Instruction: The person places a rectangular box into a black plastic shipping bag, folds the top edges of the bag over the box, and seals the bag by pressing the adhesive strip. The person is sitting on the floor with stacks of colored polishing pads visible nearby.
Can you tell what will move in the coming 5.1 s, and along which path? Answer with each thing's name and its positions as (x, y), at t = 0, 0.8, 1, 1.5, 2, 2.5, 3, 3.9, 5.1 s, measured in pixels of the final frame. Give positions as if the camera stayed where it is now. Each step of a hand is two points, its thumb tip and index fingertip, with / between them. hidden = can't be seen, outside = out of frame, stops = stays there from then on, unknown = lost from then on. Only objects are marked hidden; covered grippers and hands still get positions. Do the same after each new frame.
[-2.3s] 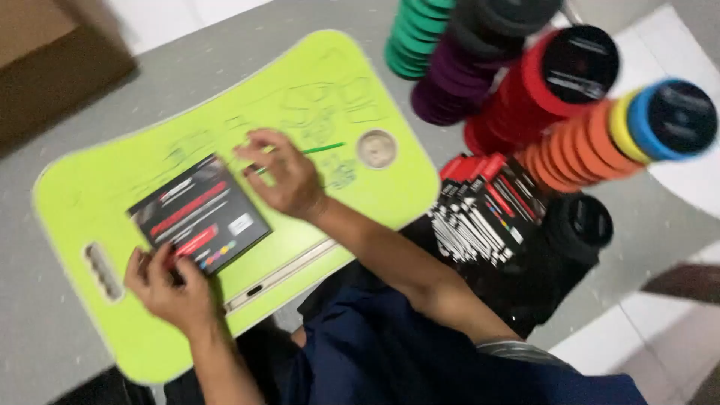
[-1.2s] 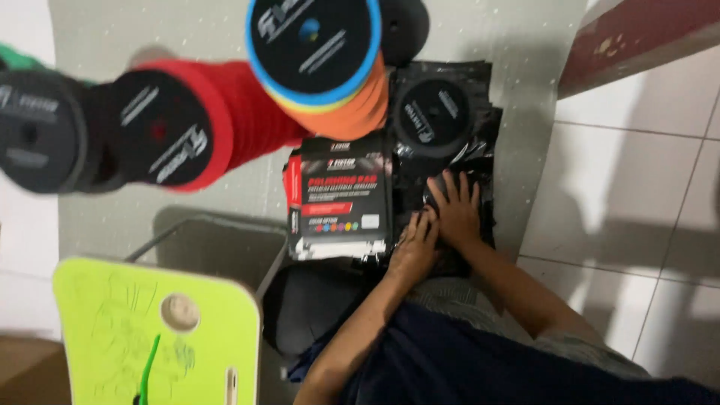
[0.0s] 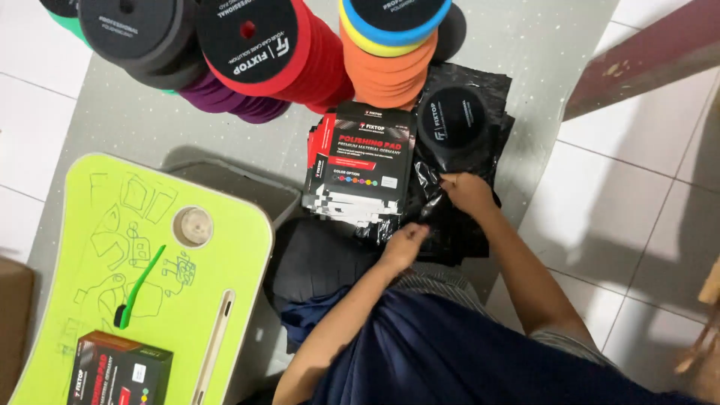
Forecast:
wide black plastic bag: (441, 216) (439, 222) (440, 227) (332, 279) (194, 240) (127, 391) (129, 380) (445, 239) (438, 222)
left hand: (430, 228)/(426, 230) (422, 229)/(421, 222) (430, 239)/(442, 233) (260, 350)/(285, 297) outside/(115, 373) outside outside (409, 282)/(418, 264) (394, 257)/(395, 237)
right hand: (443, 183)/(439, 178) (433, 194)/(432, 177) (434, 185)/(430, 173) (402, 202)/(391, 181) (219, 220)/(223, 201) (176, 304)/(178, 286) (198, 295)/(191, 268) (435, 195)/(433, 189) (436, 190)/(436, 189)

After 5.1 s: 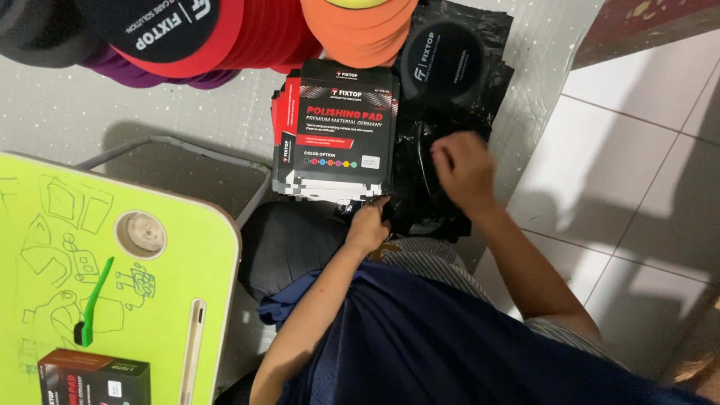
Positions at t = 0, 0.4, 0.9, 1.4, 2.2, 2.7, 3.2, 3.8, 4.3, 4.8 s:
wide black plastic bag: (436, 186) (446, 178) (433, 179) (443, 158) stops
narrow black plastic bag with handle cutout: hidden hidden (386, 212) (408, 214) (412, 209) (406, 219) (396, 219) (396, 215) (402, 253) (282, 331)
left hand: (387, 221)/(387, 199) (398, 227)/(398, 222) (391, 218)/(392, 199) (394, 219)/(400, 201) (383, 218)/(382, 203) (408, 210)/(412, 218) (408, 241)/(397, 214) (401, 223)/(402, 213) (369, 292)/(386, 280) unknown
right hand: (434, 149)/(434, 148) (403, 185)/(402, 157) (445, 147)/(444, 147) (432, 225)/(443, 227) (448, 208)/(444, 188) (426, 257)/(405, 235) (400, 199)/(398, 173) (403, 191)/(403, 166) (389, 218)/(385, 205) (340, 240)/(324, 220)

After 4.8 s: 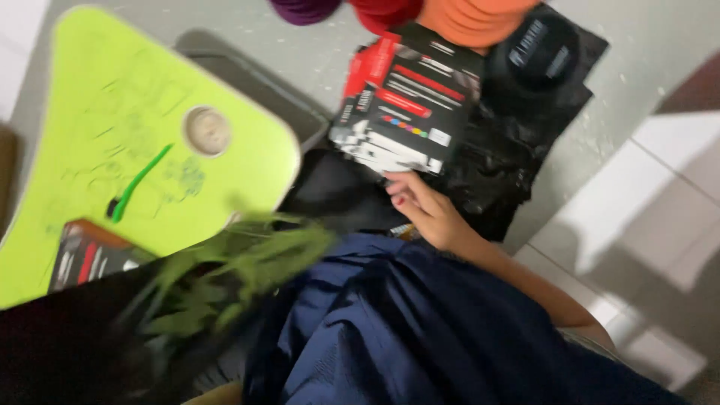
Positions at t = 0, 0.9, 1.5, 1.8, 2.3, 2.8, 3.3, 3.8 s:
narrow black plastic bag with handle cutout: (328, 265) (4, 351) (83, 276) (119, 250) (68, 343) (98, 298) (79, 281) (46, 307)
small green brush: (137, 181) (137, 181) (137, 181) (137, 181) (89, 218) (63, 222) hidden hidden
right hand: (396, 203)/(384, 180) outside (112, 194)/(131, 189) (134, 203)/(161, 203) (115, 208)/(103, 201) (95, 198)/(74, 189) (94, 206)/(86, 211) (119, 237)/(116, 232)

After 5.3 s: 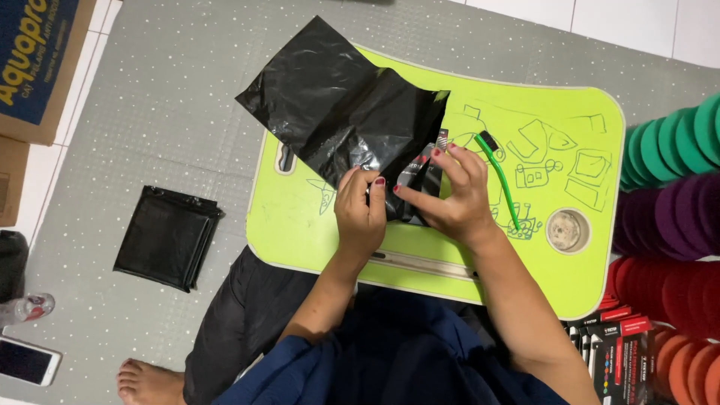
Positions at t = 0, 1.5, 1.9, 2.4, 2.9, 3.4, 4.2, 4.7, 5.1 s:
black and red polishing pad box: (419, 186) (407, 186) (407, 213) (504, 221) (483, 243) (469, 251) (482, 270) (481, 268) (463, 228)
narrow black plastic bag with handle cutout: (343, 118) (334, 127) (338, 127) (344, 139) (344, 138) (340, 141) (343, 144) (345, 144) (325, 136)
left hand: (380, 179)/(383, 182) (354, 176)/(360, 176) (363, 174)/(367, 177) (398, 187)/(399, 186) (414, 204)/(413, 203) (413, 217)/(412, 212) (413, 200)/(420, 194) (418, 210)/(422, 210) (404, 199)/(404, 182)
right hand: (408, 190)/(399, 192) (424, 169)/(444, 123) (420, 189)/(435, 161) (543, 228)/(580, 193) (500, 273)/(582, 249) (494, 275)/(552, 256) (537, 286)/(592, 247) (548, 261)/(574, 227) (528, 223)/(552, 188)

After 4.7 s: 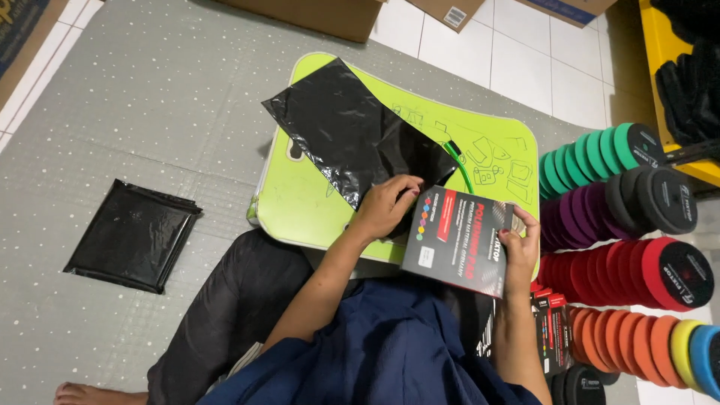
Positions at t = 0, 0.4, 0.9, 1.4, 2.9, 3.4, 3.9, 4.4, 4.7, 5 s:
black and red polishing pad box: (461, 241) (446, 209) (441, 197) (440, 174) (434, 184) (430, 198) (427, 195) (440, 174) (434, 185) (433, 189)
narrow black plastic bag with handle cutout: (354, 135) (336, 128) (333, 126) (344, 125) (349, 114) (349, 120) (346, 116) (364, 84) (362, 93) (361, 93)
left hand: (414, 191)/(416, 193) (401, 184)/(402, 169) (384, 188)/(399, 167) (377, 180)/(389, 169) (406, 196)/(412, 169) (394, 185)/(406, 175) (392, 179)/(404, 167) (427, 127)/(438, 122) (411, 136)/(424, 127) (411, 143)/(430, 130)
right hand: (508, 235)/(522, 209) (491, 207)/(505, 181) (466, 163)/(477, 158) (475, 153)/(467, 144) (463, 182)/(457, 139) (447, 192)/(446, 137) (443, 188)/(440, 141) (465, 163)/(464, 135) (459, 171)/(456, 143) (459, 177)/(454, 148)

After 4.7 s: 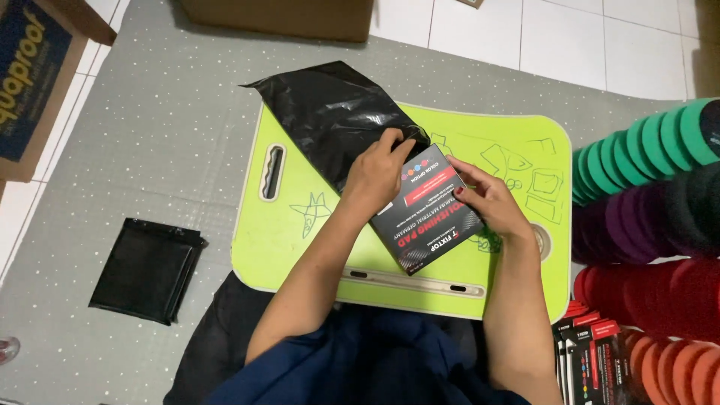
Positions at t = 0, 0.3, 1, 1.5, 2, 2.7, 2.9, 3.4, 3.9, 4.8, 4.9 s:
black and red polishing pad box: (428, 210) (425, 216) (420, 222) (418, 224) (417, 222) (445, 195) (453, 181) (465, 194) (469, 197) (456, 179) (455, 179)
narrow black plastic bag with handle cutout: (335, 118) (332, 119) (329, 121) (329, 122) (329, 123) (426, 105) (450, 96) (428, 111) (421, 110) (428, 96) (429, 95)
left hand: (396, 159)/(411, 146) (394, 167)/(416, 149) (396, 169)/(427, 149) (401, 159)/(429, 150) (414, 157)/(413, 156) (402, 153)/(405, 152) (386, 147)/(389, 143) (400, 159)/(392, 140) (399, 145)/(405, 148) (406, 143)/(413, 135) (406, 141)/(413, 134)
right hand: (455, 194)/(452, 159) (453, 201)/(450, 166) (443, 209)/(437, 176) (444, 210)/(438, 176) (442, 201)/(435, 166) (481, 178)/(485, 144) (496, 172)/(500, 141) (502, 177)/(496, 149) (502, 178)/(495, 150) (494, 164)/(497, 140) (494, 163)/(496, 139)

